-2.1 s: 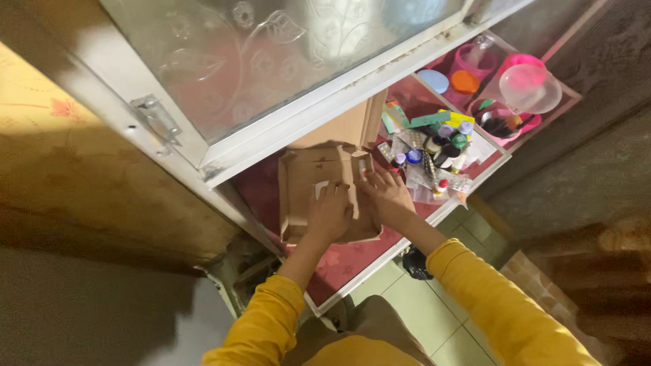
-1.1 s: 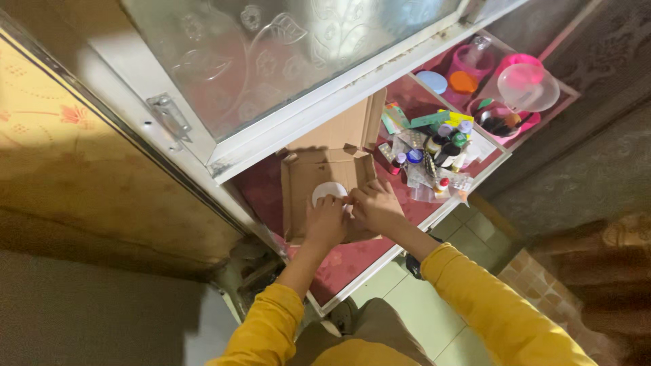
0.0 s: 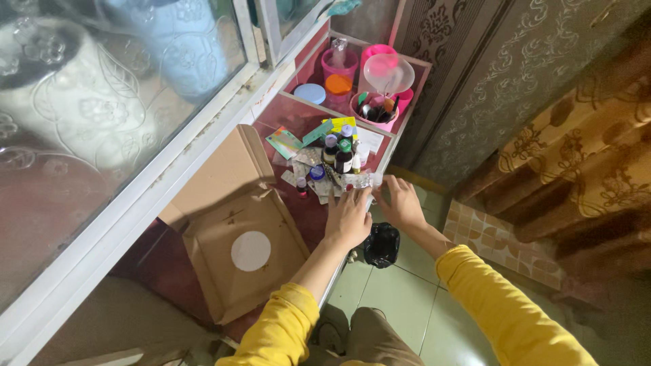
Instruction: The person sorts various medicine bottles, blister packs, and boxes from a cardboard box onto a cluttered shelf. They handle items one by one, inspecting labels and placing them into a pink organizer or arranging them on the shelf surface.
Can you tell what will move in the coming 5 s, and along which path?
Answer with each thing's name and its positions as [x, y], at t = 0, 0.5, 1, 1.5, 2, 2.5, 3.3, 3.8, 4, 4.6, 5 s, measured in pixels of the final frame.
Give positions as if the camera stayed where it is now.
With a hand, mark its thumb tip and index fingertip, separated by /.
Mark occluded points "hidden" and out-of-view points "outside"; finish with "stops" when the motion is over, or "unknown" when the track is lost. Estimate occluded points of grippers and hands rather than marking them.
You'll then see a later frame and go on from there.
open brown cardboard box: [242, 241] [242, 241] [242, 241] [242, 241] [242, 241] [248, 234] [250, 245] [227, 243] [224, 244] [213, 251] [213, 251]
small white tube-shaped bottle: [377, 182] [383, 160] [375, 151] [374, 149] [354, 168] [355, 158] stops
left hand: [367, 215]/[367, 188] [372, 190]/[372, 169] [371, 179]/[369, 159] [371, 182]/[370, 162] [353, 200]/[352, 177] [288, 248]/[275, 223] [289, 297]/[283, 278] [268, 278]/[259, 265] [279, 267]/[258, 248] [350, 227]/[341, 192] [369, 189]/[360, 158]
right hand: [375, 193]/[383, 181] [380, 164]/[387, 157] [373, 152]/[381, 147] [378, 158]/[381, 144] [358, 169]/[355, 157] [302, 242]/[292, 221] [305, 244]/[290, 233] [282, 229]/[267, 220] [275, 236]/[264, 217] [356, 212]/[363, 185] [384, 189]/[394, 166]

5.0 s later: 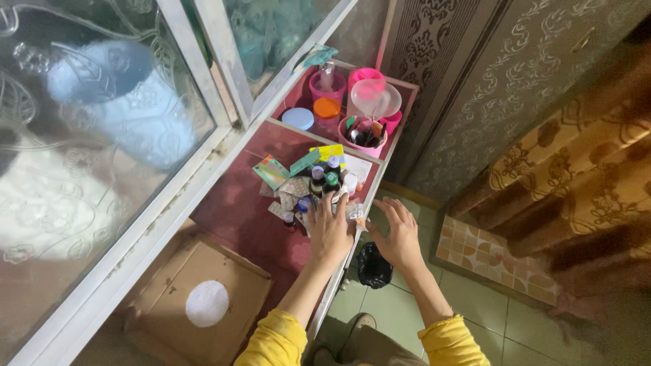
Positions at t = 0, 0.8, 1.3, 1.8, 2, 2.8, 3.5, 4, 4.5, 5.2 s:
dark medicine bottle with green cap: [331, 186] [333, 173] [334, 164] [337, 160] [356, 154] [417, 148] [402, 150] [377, 145] [370, 148] [377, 148]
left hand: [354, 225]/[344, 193] [333, 185]/[332, 166] [337, 166]/[330, 153] [341, 153]/[332, 141] [361, 143]/[352, 131] [412, 185]/[399, 135] [400, 183]/[407, 129] [376, 180]/[380, 127] [372, 181]/[372, 129] [379, 181]/[381, 129]
right hand: [369, 226]/[378, 201] [366, 188]/[372, 168] [360, 190]/[364, 169] [357, 188]/[363, 161] [356, 186]/[370, 152] [427, 168]/[430, 140] [407, 174]/[413, 146] [385, 190]/[382, 163] [393, 185]/[390, 159] [399, 195]/[382, 168]

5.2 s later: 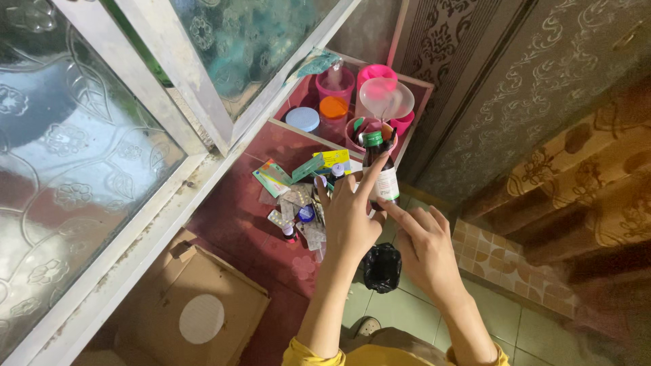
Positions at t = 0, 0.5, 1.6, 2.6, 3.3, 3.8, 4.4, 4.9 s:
dark medicine bottle with green cap: [380, 172] [376, 171] [379, 173] [329, 201] hidden hidden hidden [211, 230]
left hand: [381, 209]/[384, 154] [378, 213]/[377, 154] [382, 216]/[380, 158] [332, 250]/[326, 202] [254, 283]/[224, 257] [244, 299]/[216, 274] [250, 287]/[231, 257] [335, 252]/[331, 214]
right hand: [403, 230]/[384, 199] [402, 225]/[396, 192] [395, 233]/[378, 203] [321, 240]/[334, 201] [230, 243]/[236, 210] [221, 221]/[214, 213] [244, 243]/[234, 215] [342, 247]/[335, 221]

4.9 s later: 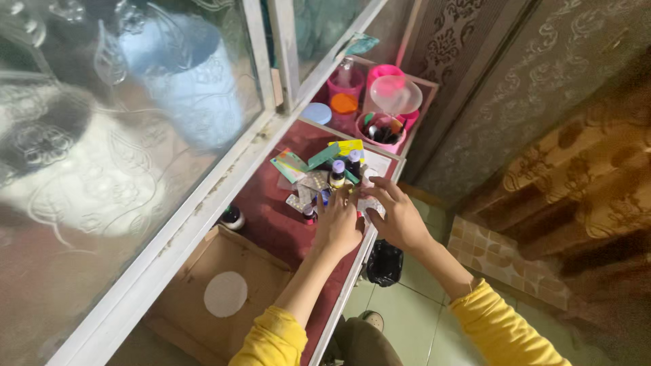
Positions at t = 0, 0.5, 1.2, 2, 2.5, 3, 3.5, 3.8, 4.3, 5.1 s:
dark medicine bottle with lilac cap and blue-white label: [354, 165] [354, 165] [365, 151] [405, 168] [410, 209] [403, 218] [406, 224] [402, 223] [406, 219] [399, 212]
left hand: [358, 223]/[355, 188] [366, 159]/[369, 140] [358, 147]/[358, 139] [405, 157]/[398, 141] [390, 220]/[392, 179] [399, 253]/[406, 203] [399, 261]/[415, 215] [399, 259]/[410, 212] [397, 252]/[408, 206] [398, 246]/[406, 198]
right hand: [369, 215]/[364, 190] [420, 196]/[419, 176] [411, 180]/[408, 162] [401, 204]/[424, 158] [409, 240]/[420, 209] [402, 249]/[413, 212] [418, 249]/[416, 217] [406, 253]/[419, 214] [415, 249]/[427, 213] [407, 257]/[402, 231]

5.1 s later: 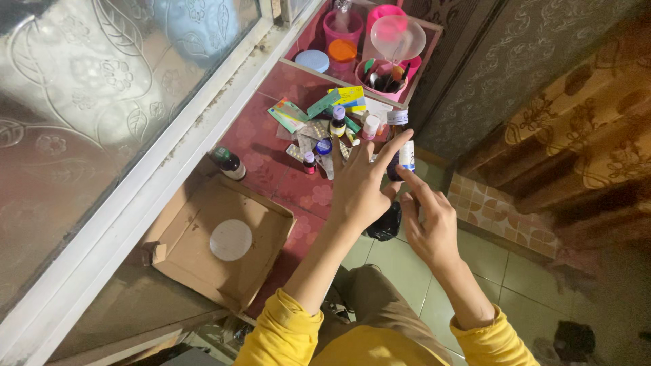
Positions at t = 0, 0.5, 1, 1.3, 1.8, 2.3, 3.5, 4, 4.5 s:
dark medicine bottle with lilac cap and blue-white label: [400, 146] [394, 143] [396, 145] [392, 142] [392, 142] [393, 148] [264, 170] [263, 174] [256, 173]
left hand: [397, 185]/[408, 129] [395, 180]/[399, 127] [394, 181]/[400, 128] [394, 179]/[397, 126] [392, 179]/[396, 126] [394, 183]/[395, 132] [286, 217]/[254, 185] [273, 232]/[248, 203] [279, 228]/[256, 199]
right hand: [406, 196]/[402, 169] [411, 199]/[410, 172] [405, 201]/[398, 176] [411, 200]/[411, 171] [411, 200]/[408, 175] [410, 192]/[418, 165] [264, 183]/[263, 158] [254, 182]/[259, 168] [264, 177]/[254, 155]

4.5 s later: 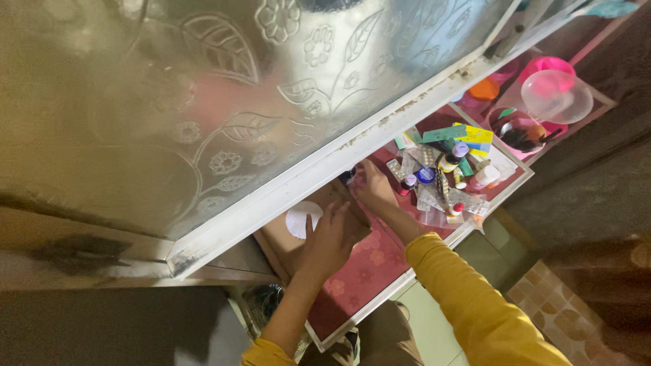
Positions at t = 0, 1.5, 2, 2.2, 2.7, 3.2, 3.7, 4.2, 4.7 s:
dark medicine bottle with lilac cap and yellow label: [453, 158] [453, 169] [464, 159] [482, 163] [493, 197] [501, 203] [497, 205] [502, 205] [509, 213]
left hand: [353, 240]/[346, 203] [455, 194]/[461, 170] [468, 182]/[477, 151] [472, 182]/[493, 149] [463, 217]/[517, 176] [471, 233]/[520, 193] [475, 238]/[519, 196] [480, 236]/[524, 197] [493, 246]/[534, 208]
right hand: [356, 184]/[358, 161] [531, 223]/[534, 209] [526, 219]/[526, 201] [507, 217]/[516, 197] [473, 231]/[510, 193] [487, 252]/[522, 219] [494, 259]/[508, 226] [494, 267]/[502, 240] [501, 268]/[516, 236]

